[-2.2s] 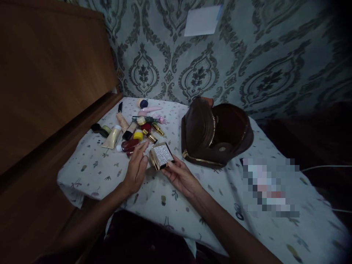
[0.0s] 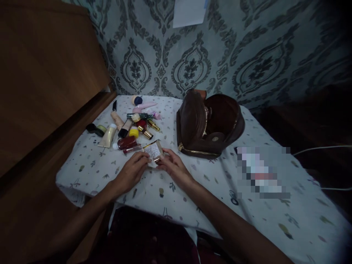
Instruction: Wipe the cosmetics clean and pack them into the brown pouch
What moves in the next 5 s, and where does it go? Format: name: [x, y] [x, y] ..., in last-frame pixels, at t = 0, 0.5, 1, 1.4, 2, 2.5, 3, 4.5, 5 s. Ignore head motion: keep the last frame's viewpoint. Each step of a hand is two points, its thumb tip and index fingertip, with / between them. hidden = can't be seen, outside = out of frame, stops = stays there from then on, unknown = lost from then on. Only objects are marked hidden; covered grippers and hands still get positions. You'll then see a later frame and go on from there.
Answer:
square glittery gold perfume bottle: [153, 153] [157, 155] [157, 149] [157, 151] [161, 157] [158, 156] [155, 159] [156, 159] [157, 157]
small white wipe: [151, 164] [160, 153] [147, 157] [157, 161] [163, 153] [156, 153] [151, 150] [149, 164] [164, 169]
left hand: [146, 164]/[153, 162] [155, 153]/[162, 153] [146, 154]/[152, 152] [149, 165]/[159, 160] [158, 156]/[165, 151] [151, 155]/[159, 148] [148, 152]/[152, 146] [144, 166]/[151, 157] [161, 167]/[170, 163]
right hand: [160, 155]/[159, 149] [158, 158]/[156, 150] [164, 152]/[162, 147] [166, 151]/[163, 143] [162, 157]/[160, 149] [160, 158]/[159, 154] [160, 155]/[164, 153] [163, 154]/[158, 154] [165, 153]/[160, 159]

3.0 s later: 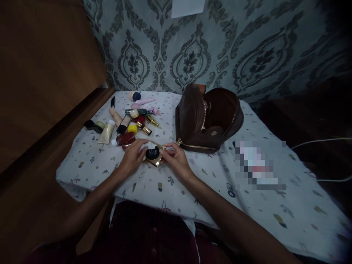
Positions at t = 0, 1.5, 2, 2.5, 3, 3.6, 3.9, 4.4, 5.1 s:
square glittery gold perfume bottle: [154, 155] [154, 155] [155, 152] [153, 156] [150, 153] [157, 155] [163, 157] [160, 155] [157, 153]
small white wipe: [150, 146] [148, 159] [162, 163] [143, 153] [137, 149] [151, 150] [159, 151] [148, 159] [170, 154]
left hand: [147, 147]/[150, 141] [143, 161]/[149, 152] [159, 162]/[168, 158] [141, 153]/[147, 147] [142, 147]/[145, 142] [145, 149]/[151, 139] [156, 160]/[165, 147] [149, 149]/[154, 141] [163, 166]/[177, 158]
right hand: [159, 150]/[162, 148] [161, 149]/[156, 150] [163, 148]/[159, 155] [150, 169]/[152, 146] [155, 155]/[152, 148] [156, 158]/[153, 150] [158, 158]/[157, 159] [156, 157]/[157, 151] [161, 159]/[160, 160]

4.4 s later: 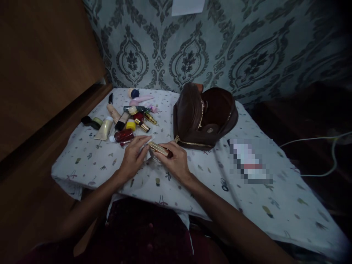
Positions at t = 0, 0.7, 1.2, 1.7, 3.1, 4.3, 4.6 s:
square glittery gold perfume bottle: [159, 150] [156, 149] [163, 149] [159, 145] [151, 143] [156, 139] [162, 141]
small white wipe: [147, 154] [169, 149] [154, 144] [167, 149] [139, 144] [141, 147] [157, 145]
left hand: [149, 145]/[154, 137] [162, 161]/[175, 153] [151, 151]/[160, 139] [159, 159]/[173, 149] [140, 149]/[143, 135] [146, 146]/[144, 131] [151, 155]/[160, 141]
right hand: [155, 152]/[156, 147] [160, 155]/[158, 156] [162, 143]/[162, 150] [168, 138]/[164, 153] [156, 151]/[157, 139] [161, 144]/[159, 140] [162, 146]/[158, 141]

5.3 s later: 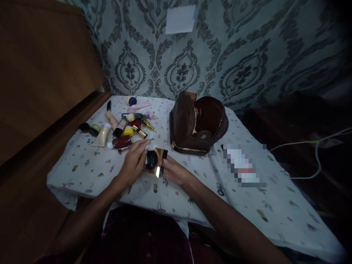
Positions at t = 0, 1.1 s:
square glittery gold perfume bottle: [155, 161] [158, 151]
left hand: [146, 152]/[154, 141] [152, 137]/[154, 137]
right hand: [162, 157]/[151, 154] [168, 139]/[157, 149]

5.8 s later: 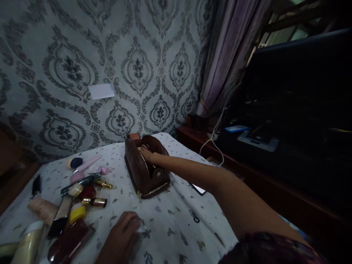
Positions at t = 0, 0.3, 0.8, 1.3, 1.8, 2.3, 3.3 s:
square glittery gold perfume bottle: [140, 151] [143, 152] [144, 157] [145, 158] hidden hidden hidden
right hand: [133, 161]/[131, 156] [146, 152]/[144, 152] [151, 152]/[146, 150] [150, 156]/[146, 155] [153, 166]/[149, 164] [152, 169]/[149, 166] [152, 165]/[150, 165]

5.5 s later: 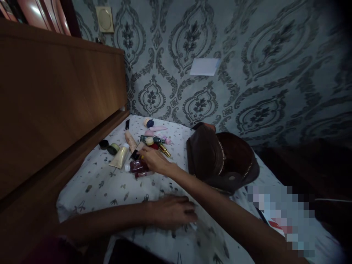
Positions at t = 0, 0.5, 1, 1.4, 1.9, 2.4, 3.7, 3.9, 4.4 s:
small white wipe: [193, 223] [181, 214] [143, 161] [154, 174] [155, 191] [147, 173] hidden hidden hidden
beige foundation bottle with black cap: [137, 151] [134, 149] [148, 161] [154, 182] [157, 192] [157, 187] [157, 189] [157, 188] [160, 187]
left hand: [187, 222]/[191, 221] [175, 213]/[183, 214] [141, 162]/[148, 156] [156, 171]/[153, 180] [157, 189]/[154, 188] [152, 171]/[156, 171] [152, 159]/[147, 172] [153, 161]/[148, 173] [157, 161]/[152, 173]
right hand: [145, 159]/[137, 156] [136, 155]/[133, 149] [144, 166]/[145, 163] [151, 192]/[152, 183] [152, 198]/[156, 194] [163, 192]/[158, 194] [167, 187]/[159, 195] [165, 187]/[161, 197] [168, 183]/[161, 193]

